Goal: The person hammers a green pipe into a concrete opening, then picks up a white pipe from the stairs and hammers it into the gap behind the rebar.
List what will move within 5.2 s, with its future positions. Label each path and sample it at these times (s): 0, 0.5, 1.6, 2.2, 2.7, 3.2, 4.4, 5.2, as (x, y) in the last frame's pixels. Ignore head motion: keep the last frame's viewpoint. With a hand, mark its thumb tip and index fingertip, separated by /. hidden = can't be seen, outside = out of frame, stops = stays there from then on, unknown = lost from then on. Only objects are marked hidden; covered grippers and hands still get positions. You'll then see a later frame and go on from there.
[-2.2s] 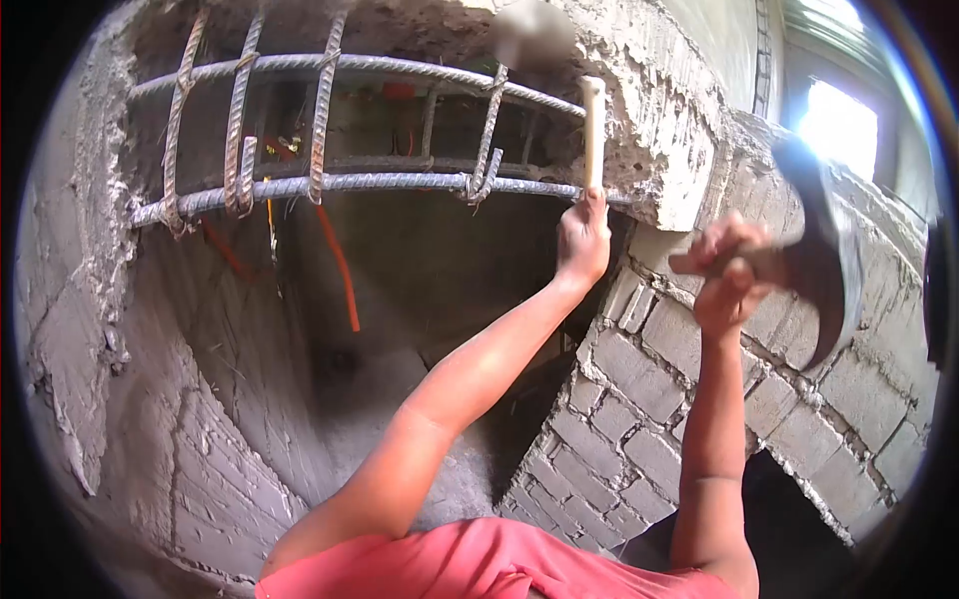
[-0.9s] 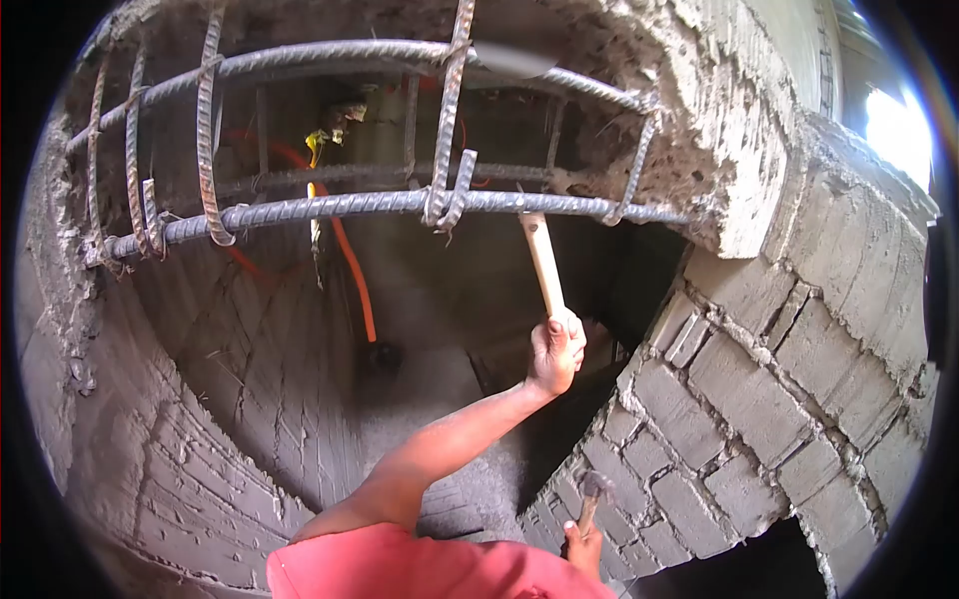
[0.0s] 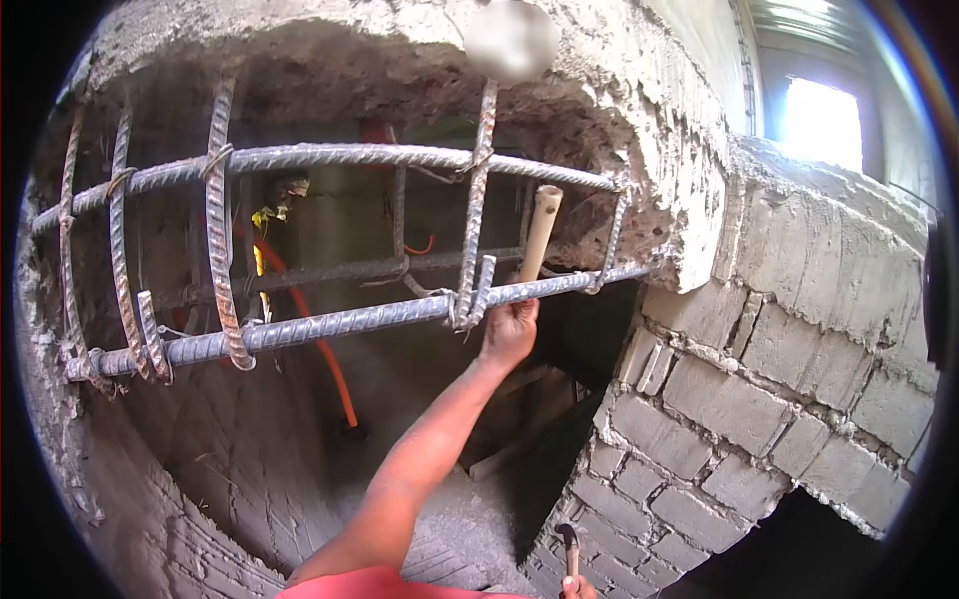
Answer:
claw hammer with wooden handle: (571, 551) (684, 418) (645, 315) (637, 367) (577, 418) (517, 480) (624, 393) (646, 349)
white pipe with a nail at its tip: (536, 247) (546, 242) (515, 236) (504, 286) (435, 305) (344, 336) (473, 203) (455, 204)
left hand: (532, 288)/(527, 295) (534, 279)/(523, 287) (498, 272)/(489, 272) (445, 320)/(434, 304) (429, 343)/(389, 341) (335, 367)/(315, 360) (409, 225)/(384, 210) (414, 230)/(370, 226)
right hand: (566, 580)/(570, 582) (659, 451)/(634, 436) (657, 315)/(665, 273) (646, 378)/(649, 344) (557, 449)/(535, 436) (506, 501)/(508, 497) (612, 377)/(604, 372) (648, 324)/(658, 287)

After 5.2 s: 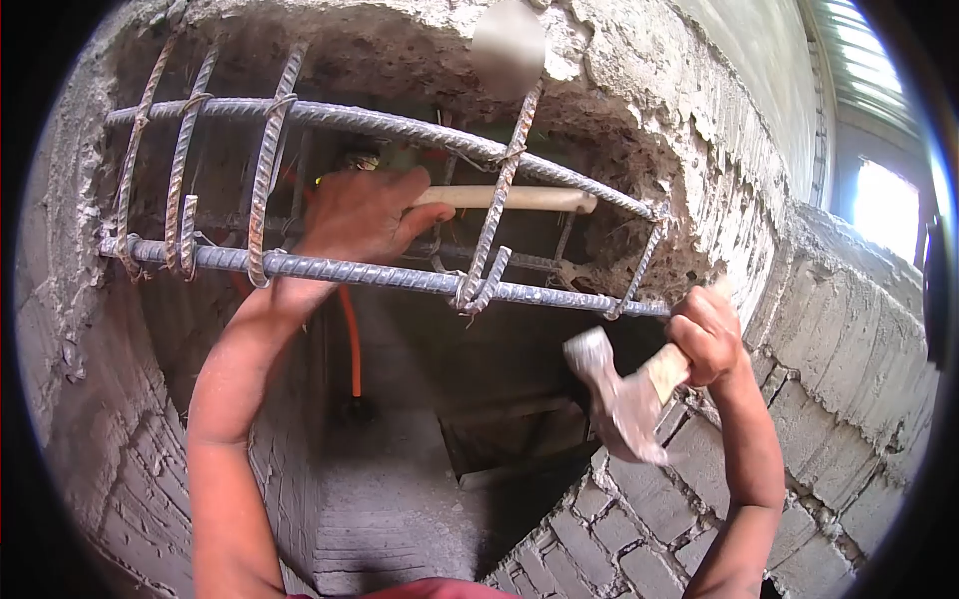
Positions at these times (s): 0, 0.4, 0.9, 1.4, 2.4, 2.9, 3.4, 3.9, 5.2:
claw hammer with wooden handle: (647, 385) (651, 388) (641, 371) (640, 304) (638, 348) (631, 279) (627, 355) (630, 284) (627, 364)
white pipe with a nail at its tip: (491, 198) (492, 192) (495, 194) (497, 183) (499, 182) (496, 180) (490, 181) (494, 182) (498, 175)
left hand: (447, 212)/(409, 200) (452, 206)/(411, 194) (448, 208)/(410, 192) (453, 195)/(415, 188) (454, 193)/(421, 188) (453, 192)/(418, 189) (452, 193)/(419, 184) (455, 190)/(420, 185) (452, 188)/(431, 183)
right hand: (656, 361)/(674, 325) (658, 384)/(684, 338) (645, 372)/(673, 325) (649, 324)/(676, 280) (648, 325)/(675, 292) (643, 309)/(685, 283) (641, 350)/(677, 305) (655, 309)/(690, 265) (651, 346)/(687, 301)

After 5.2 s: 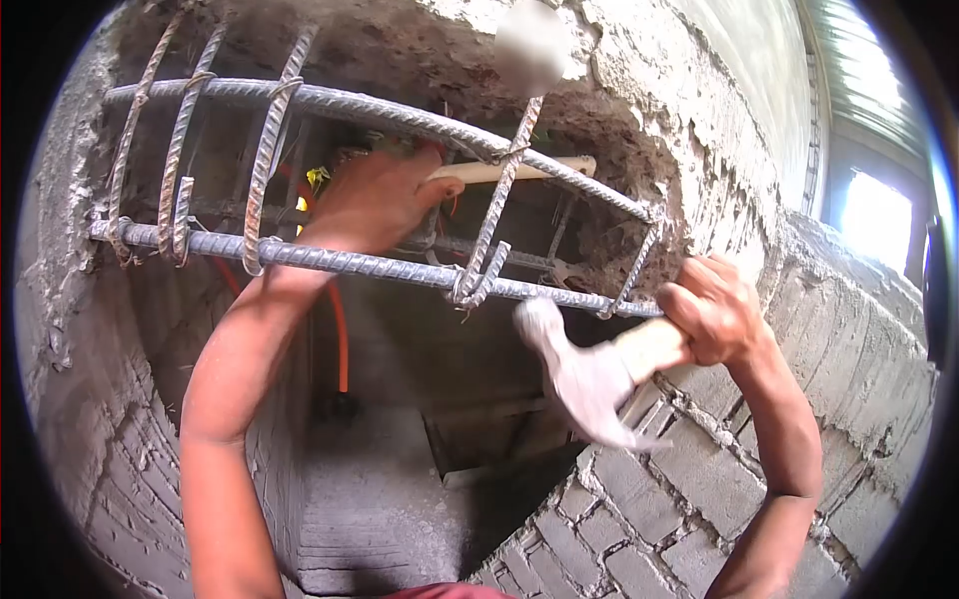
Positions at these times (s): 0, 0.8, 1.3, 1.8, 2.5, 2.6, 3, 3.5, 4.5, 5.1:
claw hammer with wooden handle: (622, 362) (638, 273) (628, 370) (647, 257) (659, 339) (645, 235) (614, 395) (599, 395) (660, 266) (662, 352)
right hand: (646, 345)/(681, 301) (657, 296)/(690, 258) (648, 349)/(684, 299) (660, 296)/(692, 264) (663, 317)/(696, 274) (661, 278)/(694, 252) (638, 387)/(684, 349) (622, 389)/(669, 350) (670, 290)/(702, 247) (672, 330)/(696, 283)

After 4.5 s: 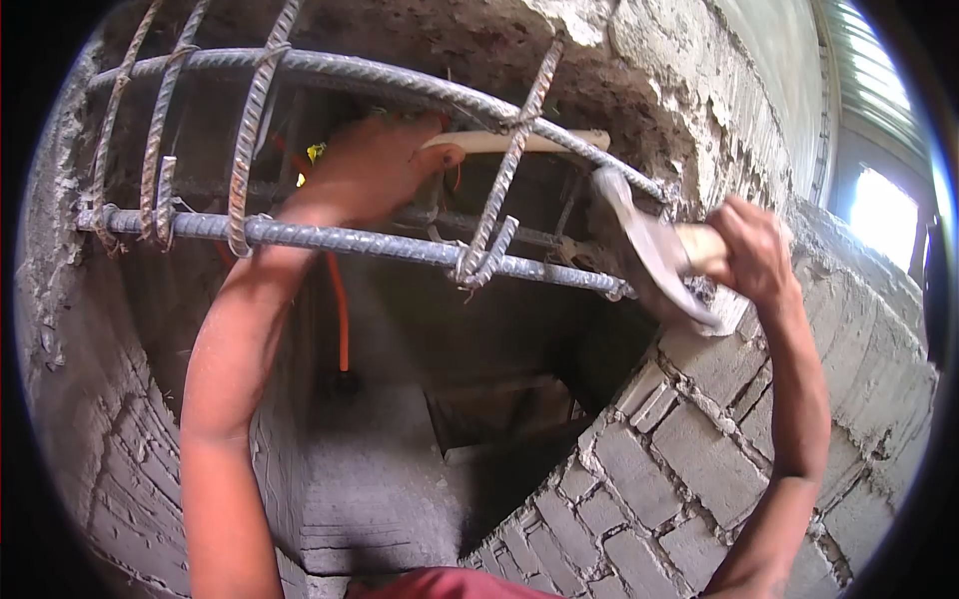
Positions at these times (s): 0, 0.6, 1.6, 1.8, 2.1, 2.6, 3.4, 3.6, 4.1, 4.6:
claw hammer with wooden handle: (674, 249) (676, 340) (635, 273) (645, 293) (648, 383) (653, 241) (650, 236) (649, 271) (622, 479) (525, 536)
white pipe with a nail at its tip: (503, 142) (500, 141) (494, 136) (491, 135) (494, 135) (493, 132) (493, 133) (483, 132) (489, 194) (393, 318)
left hand: (452, 145)/(430, 138) (453, 147)/(425, 144) (451, 141)/(433, 133) (457, 140)/(429, 138) (460, 142)/(429, 140) (463, 138)/(431, 135) (460, 143)/(431, 136) (446, 139)/(416, 128) (433, 225)/(398, 226) (387, 356)/(402, 384)
right hand: (685, 275)/(718, 231) (687, 318)/(713, 268) (653, 293)/(689, 250) (656, 286)/(697, 253) (669, 320)/(703, 294) (671, 283)/(708, 251) (663, 266)/(699, 238) (674, 295)/(713, 265) (606, 482)/(620, 472) (515, 550)/(510, 555)

